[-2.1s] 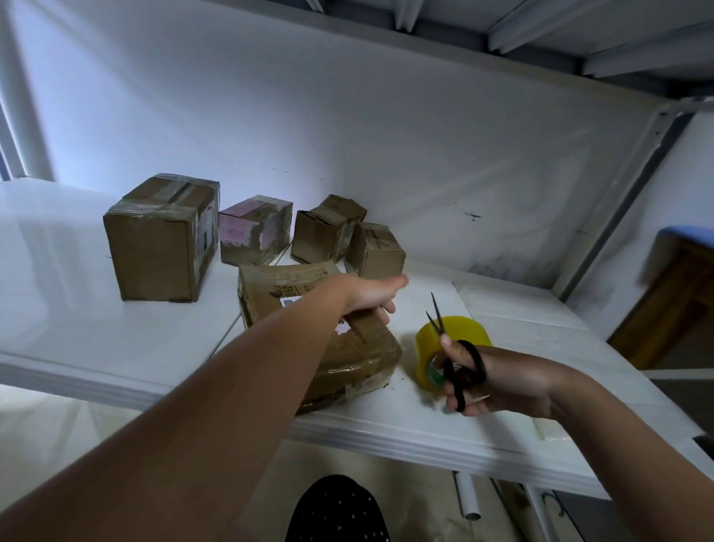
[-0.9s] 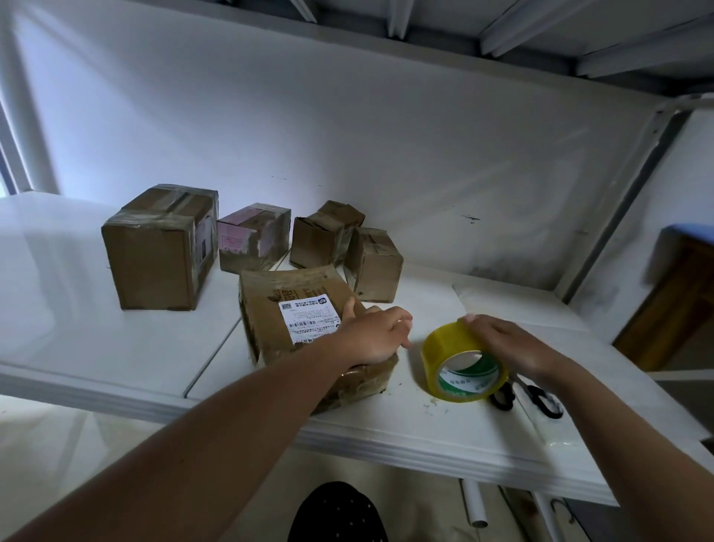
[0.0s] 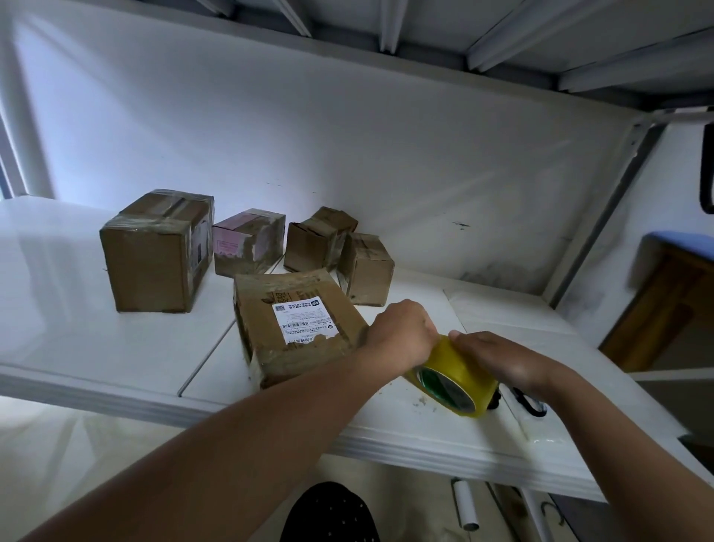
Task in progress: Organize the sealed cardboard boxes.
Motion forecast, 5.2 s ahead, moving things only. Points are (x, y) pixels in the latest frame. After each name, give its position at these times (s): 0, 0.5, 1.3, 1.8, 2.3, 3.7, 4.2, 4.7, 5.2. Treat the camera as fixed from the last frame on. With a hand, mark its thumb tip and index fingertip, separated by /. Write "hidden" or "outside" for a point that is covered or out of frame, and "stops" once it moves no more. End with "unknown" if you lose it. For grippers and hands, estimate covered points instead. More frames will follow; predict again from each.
yellow tape roll: (452, 378) (449, 354) (472, 349) stops
flat cardboard box with white label: (301, 327) (301, 327) (300, 340) (286, 279) (281, 306) (100, 234) (149, 233) (158, 230) (162, 209)
large taped cardboard box: (158, 250) (158, 250) (158, 250) (158, 250) (158, 250) (158, 250) (216, 258) (234, 266) (232, 265)
small box with pink label: (249, 241) (249, 241) (249, 241) (249, 241) (249, 241) (249, 241) (249, 241) (296, 249) (299, 265)
left hand: (431, 325)/(427, 338) (416, 307)/(424, 307) (263, 301)/(227, 320) (295, 230)/(269, 243) (260, 263)/(271, 262) (121, 237)/(122, 231) (105, 207)/(157, 221) (102, 203)/(128, 200) (252, 231)/(226, 211)
right hand: (446, 328)/(438, 349) (427, 362)/(430, 353) (348, 310)/(368, 342) (332, 318)/(321, 347) (238, 267)/(298, 247) (101, 173)/(134, 209) (204, 233)/(228, 219) (277, 232)/(301, 222) (270, 249)/(305, 228)

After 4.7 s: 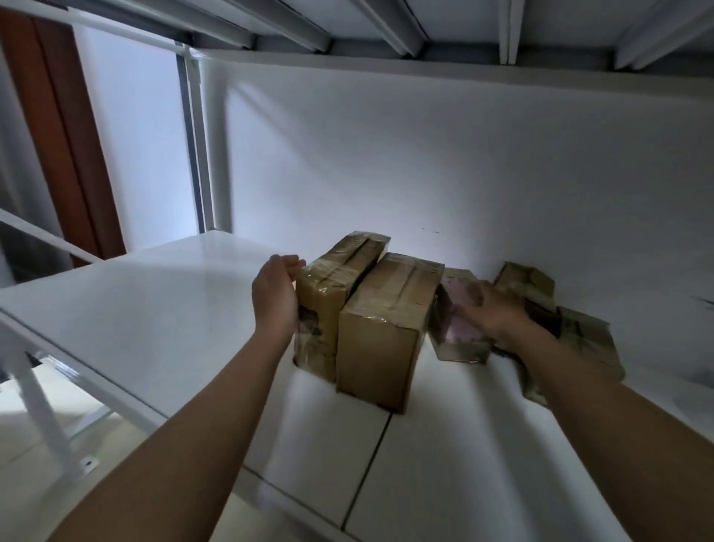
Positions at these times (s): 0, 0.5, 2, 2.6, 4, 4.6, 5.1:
flat cardboard box with white label: (331, 300) (347, 285) (347, 285) (347, 285) (356, 281) (334, 304) (334, 304)
large taped cardboard box: (388, 330) (389, 330) (408, 352) stops
small box with pink label: (460, 316) (471, 342) (468, 343) (608, 238) (525, 367) stops
small box with crumpled flaps: (527, 296) (527, 296) (523, 316) (475, 372) (463, 354) stops
small plain cardboard box: (582, 349) (582, 349) (582, 349) (582, 349) (592, 388) (599, 396) (599, 396)
left hand: (281, 262)/(303, 259) (431, 306)/(392, 271) (507, 360)/(478, 311) (673, 240)/(605, 181) (351, 279)/(322, 265) (419, 268)/(394, 240) (514, 312)/(489, 280)
right hand: (446, 298)/(470, 284) (443, 326)/(481, 297) (498, 302)/(519, 292) (462, 340)/(478, 327) (581, 372)/(620, 357) outside outside

